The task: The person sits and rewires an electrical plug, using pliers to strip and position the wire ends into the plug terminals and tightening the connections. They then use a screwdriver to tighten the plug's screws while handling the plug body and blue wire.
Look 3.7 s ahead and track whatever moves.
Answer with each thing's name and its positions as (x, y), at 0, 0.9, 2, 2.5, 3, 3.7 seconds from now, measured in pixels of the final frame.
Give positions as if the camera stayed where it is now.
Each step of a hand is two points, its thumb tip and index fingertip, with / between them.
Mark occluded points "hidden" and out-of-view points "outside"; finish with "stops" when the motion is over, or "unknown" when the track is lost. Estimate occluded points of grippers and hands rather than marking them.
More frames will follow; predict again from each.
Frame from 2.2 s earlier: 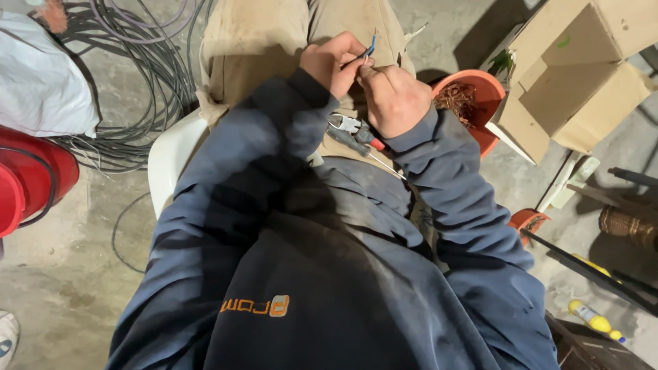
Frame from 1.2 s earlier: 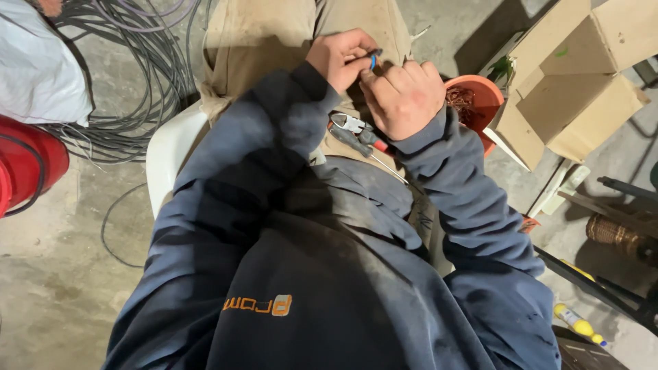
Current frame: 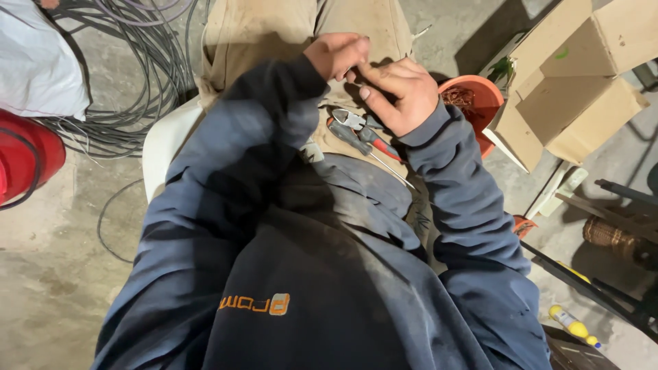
black cable with blue and brown wires: (360, 46) (368, 47) (372, 69) hidden hidden (327, 56)
red and grey handled pliers: (368, 131) (397, 108) (405, 63) (422, 61) (439, 59) (358, 144)
left hand: (364, 43)/(368, 66) (380, 55)/(367, 58) (388, 77)/(387, 43) unknown
right hand: (365, 94)/(360, 67) (399, 127)/(412, 101) (426, 85)/(413, 41) (424, 96)/(426, 77) (438, 66)/(441, 66) (354, 100)/(354, 73)

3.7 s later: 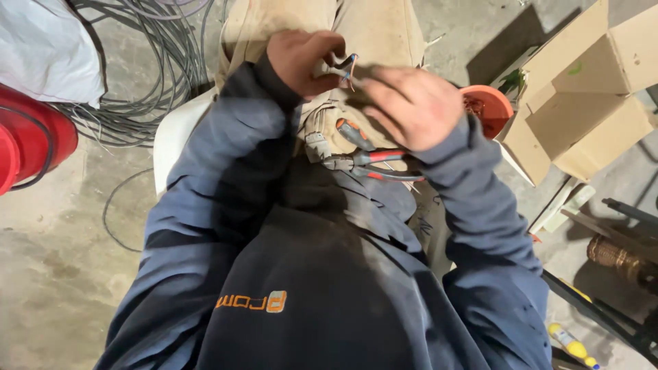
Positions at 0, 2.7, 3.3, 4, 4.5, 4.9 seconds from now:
black cable with blue and brown wires: (344, 64) (372, 40) (358, 46) (417, 107) (371, 135) (356, 124)
grey electrical plug body: (317, 146) (317, 146) (332, 144) (302, 98) (289, 97) (324, 103)
left hand: (342, 81)/(342, 51) (350, 57)/(350, 42) (326, 146)/(344, 119) (290, 120)/(311, 84) (267, 100)/(314, 75) (303, 87)/(362, 77)
right hand: (368, 107)/(369, 83) (403, 23)/(405, 34) (350, 58)/(341, 47) (420, 115)/(429, 103) (371, 141)/(376, 128) (354, 132)/(362, 129)

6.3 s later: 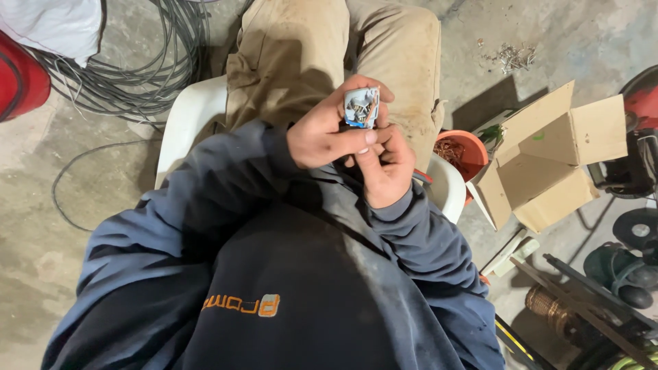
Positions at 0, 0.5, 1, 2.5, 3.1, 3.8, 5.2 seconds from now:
grey electrical plug body: (361, 107) (358, 101) (372, 115) (371, 119) (368, 119) (374, 114) (370, 107)
left hand: (370, 138)/(388, 98) (364, 131)/(379, 97) (378, 148)/(387, 123) (375, 146)/(390, 125) (375, 147)/(391, 126) (380, 140)/(393, 115) (377, 141)/(394, 106)
right hand: (362, 143)/(365, 146) (348, 157)/(359, 147) (392, 128)/(390, 117) (400, 120)/(407, 112) (384, 130)/(399, 121) (383, 128)/(403, 119) (365, 148)/(359, 149)

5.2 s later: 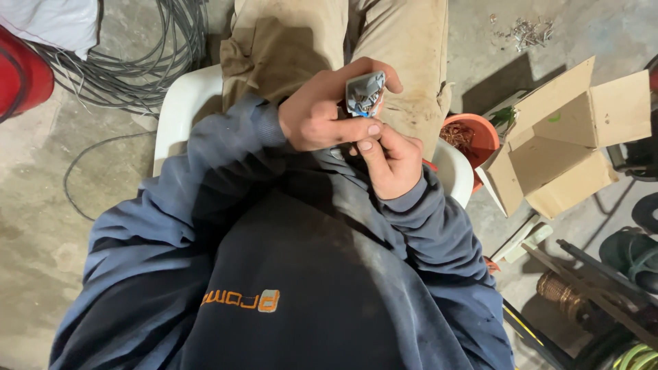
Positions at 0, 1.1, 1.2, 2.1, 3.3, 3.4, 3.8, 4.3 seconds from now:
black cable with blue and brown wires: (366, 115) (375, 114) (375, 113) (374, 106) (354, 102) (359, 108) (377, 127) (377, 130)
red and grey handled pliers: (366, 161) (366, 161) (366, 161) (366, 158) (433, 154) (440, 143) (424, 135) (423, 136)
grey electrical plug body: (365, 94) (376, 94) (374, 93) (377, 86) (360, 85) (366, 91) (377, 110) (378, 115)
left hand: (373, 130)/(391, 91) (381, 129)/(402, 78) (379, 129)/(410, 54) (379, 124)/(411, 54) (359, 119)/(386, 82) (366, 124)/(394, 91) (374, 141)/(402, 109) (373, 144)/(405, 111)
right hand: (363, 137)/(357, 138) (401, 99)/(421, 97) (387, 97)/(405, 90) (356, 173)/(364, 141) (408, 179)/(409, 144) (425, 162)/(433, 120) (432, 164)/(431, 111) (433, 165)/(433, 113)

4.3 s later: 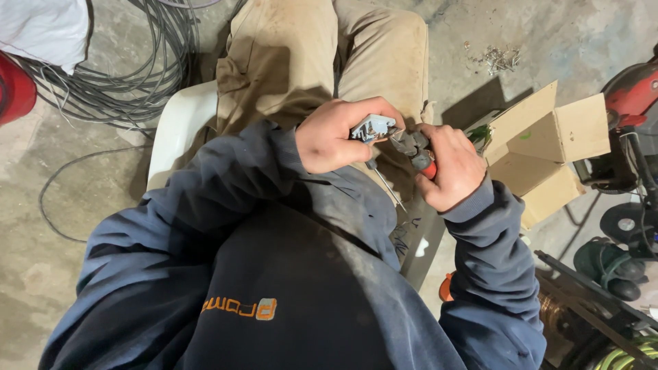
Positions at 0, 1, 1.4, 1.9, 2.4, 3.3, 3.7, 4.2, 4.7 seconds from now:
black cable with blue and brown wires: (372, 142) (380, 146) (367, 138) (376, 132) (371, 135) (376, 140) (378, 129) (372, 139) (372, 139)
red and grey handled pliers: (414, 149) (414, 152) (464, 140) (416, 145) (410, 150) (413, 144) (465, 149) (440, 148) (399, 207)
grey electrical plug body: (373, 128) (379, 131) (373, 125) (377, 118) (375, 122) (373, 128) (369, 115) (305, 167) hidden
left hand: (369, 155)/(399, 125) (371, 158)/(400, 134) (363, 154)/(394, 134) (371, 139)/(396, 109) (373, 136)/(395, 113) (366, 145)/(393, 118) (376, 142)/(392, 105) (311, 185)/(315, 167) (375, 164)/(388, 129)
right hand: (423, 177)/(422, 128) (413, 152)/(417, 136) (453, 150)/(465, 119) (424, 164)/(436, 122) (426, 169)/(431, 126) (418, 146)/(423, 128) (441, 166)/(447, 139) (405, 147)/(409, 135) (378, 229)/(375, 208)

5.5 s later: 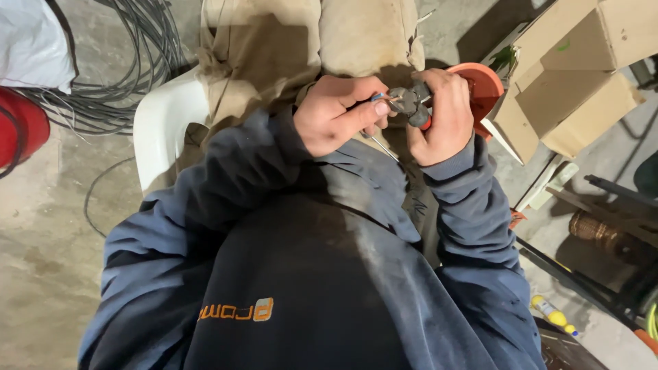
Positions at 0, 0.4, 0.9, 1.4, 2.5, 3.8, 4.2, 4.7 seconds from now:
black cable with blue and brown wires: (370, 100) (370, 103) (363, 102) (370, 94) (370, 127) (384, 109) stops
red and grey handled pliers: (413, 105) (412, 104) (409, 97) (415, 89) (399, 120) (410, 84) (406, 90) (404, 95)
left hand: (385, 103)/(390, 110) (386, 109)/(386, 115) (377, 104)/(381, 99) (377, 103)/(375, 110) (384, 139)/(392, 135) (385, 116)/(392, 128) (383, 118)/(388, 132) (386, 121)/(382, 134)
right hand: (419, 112)/(420, 75) (412, 108)/(417, 75) (408, 91)/(414, 66) (405, 72)/(422, 52) (373, 116)/(389, 101) (376, 108)/(399, 51) (382, 110)/(392, 61) (384, 113)/(394, 75)

